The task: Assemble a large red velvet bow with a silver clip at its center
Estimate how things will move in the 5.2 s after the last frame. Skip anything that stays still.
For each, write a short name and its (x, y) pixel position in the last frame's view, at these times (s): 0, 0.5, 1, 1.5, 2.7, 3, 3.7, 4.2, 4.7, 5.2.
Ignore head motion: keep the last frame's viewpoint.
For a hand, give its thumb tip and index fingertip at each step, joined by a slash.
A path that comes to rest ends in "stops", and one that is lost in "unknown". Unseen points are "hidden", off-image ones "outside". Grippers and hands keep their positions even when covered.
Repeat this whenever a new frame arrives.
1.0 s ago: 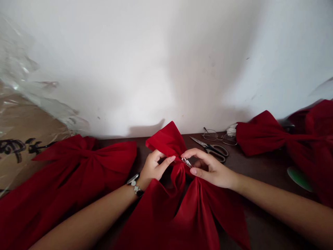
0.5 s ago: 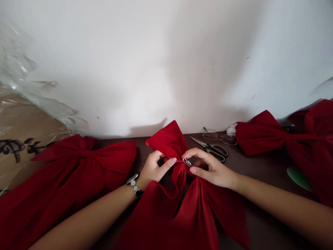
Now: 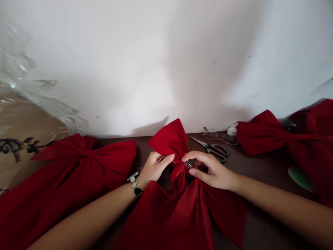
large red velvet bow: (181, 178) (182, 177) (181, 177) (181, 175) (182, 178) (183, 179) (183, 179) (184, 168) stops
silver metal clip: (187, 165) (188, 163) (187, 164) (186, 160) (189, 163) (189, 165) (189, 166) (195, 157) stops
left hand: (175, 156)/(175, 159) (174, 154)/(175, 156) (176, 160)/(173, 159) (175, 157)/(173, 154) (177, 162)/(178, 157) (178, 165)/(179, 161) (179, 159)/(178, 161) (164, 145)/(164, 147) (139, 138)/(138, 141) (165, 148)/(169, 135)
right hand: (190, 170)/(183, 163) (191, 169)/(184, 161) (192, 170)/(193, 172) (192, 167)/(189, 169) (191, 167)/(185, 161) (190, 169)/(186, 164) (189, 173)/(186, 165) (192, 163)/(191, 151) (193, 163)/(190, 153) (192, 161)/(190, 152)

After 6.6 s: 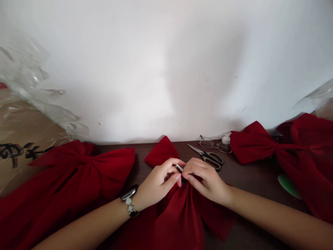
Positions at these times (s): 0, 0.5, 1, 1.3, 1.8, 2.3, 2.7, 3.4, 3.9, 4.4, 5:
large red velvet bow: (184, 187) (177, 183) (174, 172) (175, 167) (175, 168) (179, 164) (178, 165) (176, 169) stops
silver metal clip: (180, 169) (182, 169) (179, 157) (179, 153) (180, 154) (184, 151) (183, 153) (180, 155) (182, 155) hidden hidden
sewing needle with red thread: hidden (176, 161) (175, 150) (174, 143) hidden hidden hidden hidden hidden (157, 153) (160, 157)
left hand: (179, 173)/(184, 166) (174, 163)/(174, 167) (171, 157)/(171, 162) (172, 148)/(171, 152) (169, 150)/(167, 155) (168, 154)/(170, 157) (167, 156)/(170, 159) (169, 158)/(171, 157) (167, 156)/(172, 156) (169, 157)/(174, 157) (169, 159)/(173, 159)
right hand: (186, 175)/(185, 180) (182, 173)/(179, 160) (184, 161)/(174, 155) (181, 156)/(176, 153) (177, 158)/(177, 155) (184, 146)/(182, 150) (182, 147)/(181, 150) (178, 158)/(174, 153) (178, 155)/(175, 156) (182, 150)/(181, 154) (181, 153)/(178, 155)

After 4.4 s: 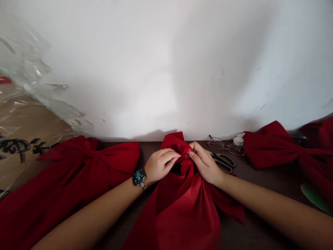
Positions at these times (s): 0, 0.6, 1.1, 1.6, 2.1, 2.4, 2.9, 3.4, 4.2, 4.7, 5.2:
sewing needle with red thread: (163, 153) (166, 157) (162, 153) (159, 151) (156, 149) (156, 149) hidden hidden hidden hidden hidden
left hand: (176, 157)/(180, 158) (176, 160)/(180, 159) (175, 157)/(178, 158) (171, 154)/(175, 156) (169, 154)/(173, 156) (170, 154)/(174, 156) (172, 156)/(175, 158) (173, 156)/(174, 158) (174, 158)/(175, 161) (172, 157)/(176, 156) (174, 157)/(173, 158)
right hand: (190, 151)/(189, 155) (188, 154)/(186, 156) (186, 162)/(177, 156) (184, 159)/(184, 154) (185, 157)/(184, 153) (186, 156)/(185, 153) (185, 159)/(184, 156) (187, 161)/(185, 157) (185, 162)/(184, 158) (186, 159)/(184, 156) (185, 159)/(184, 154)

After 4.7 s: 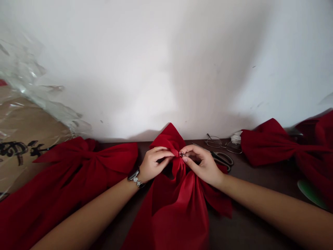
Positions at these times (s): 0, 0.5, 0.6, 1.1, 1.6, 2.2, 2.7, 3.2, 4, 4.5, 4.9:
large red velvet bow: (180, 170) (178, 170) (178, 170) (178, 170) (176, 172) (177, 171) (201, 183) (192, 191) (177, 172) stops
silver metal clip: (182, 155) (181, 155) (180, 154) (180, 154) (178, 156) (190, 163) (210, 175) (193, 163) (181, 154) (181, 157) (181, 154)
left hand: (170, 156)/(174, 156) (172, 157)/(171, 158) (171, 157)/(171, 156) (172, 155)/(173, 156) (173, 150)/(169, 161) (175, 153)/(174, 159) (176, 154)/(179, 158) (189, 166)/(182, 170) (174, 156)/(173, 155) (179, 157)/(177, 157) (178, 158)/(169, 168)
right hand: (183, 158)/(182, 155) (182, 159)/(182, 153) (182, 158)/(184, 155) (182, 157)/(183, 155) (181, 159)/(180, 158) (180, 159)/(180, 161) (210, 137)/(214, 141) (175, 172)/(180, 174) (180, 159)/(183, 154) (180, 160)/(183, 159) (182, 155)/(184, 157)

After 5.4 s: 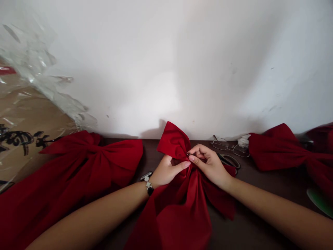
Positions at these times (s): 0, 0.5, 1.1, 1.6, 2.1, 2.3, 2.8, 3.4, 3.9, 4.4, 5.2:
sewing needle with red thread: hidden hidden hidden (190, 149) (187, 156) (187, 157) (187, 160) (186, 161) (186, 161) (187, 161) hidden
left hand: (190, 162)/(187, 156) (186, 156)/(181, 155) (185, 158)/(182, 153) (186, 158)/(180, 156) (185, 157)/(179, 153) (186, 158)/(180, 154) (181, 157)/(178, 158) (179, 158)/(179, 155) (183, 157)/(180, 159) (180, 156)/(177, 156) (184, 159)/(180, 155)
right hand: (190, 156)/(190, 157) (206, 146)/(193, 147) (204, 151)/(189, 147) (193, 152)/(193, 156) (194, 159)/(191, 161) (193, 159)/(192, 159) (193, 163)/(193, 165) (192, 164)/(192, 167) (193, 164)/(191, 166) (192, 165)/(191, 167) (195, 164)/(193, 167)

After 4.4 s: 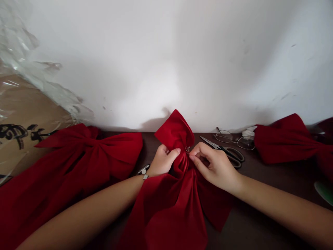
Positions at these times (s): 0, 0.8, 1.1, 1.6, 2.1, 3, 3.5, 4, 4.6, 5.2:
left hand: (180, 149)/(178, 149) (186, 152)/(181, 148) (186, 152)/(180, 147) (187, 154)/(180, 147) (186, 153)/(180, 146) (187, 154)/(180, 147) (186, 153)/(181, 145) (187, 154)/(181, 145) (185, 152)/(179, 141) (182, 150)/(180, 144)
right hand: (194, 158)/(192, 160) (197, 157)/(194, 160) (196, 156)/(196, 161) (196, 156)/(196, 159) (197, 157)/(195, 157) (199, 158)/(200, 158) (198, 157)/(199, 159) (199, 158)/(200, 160) (194, 155)/(197, 155) (190, 164)/(191, 162)

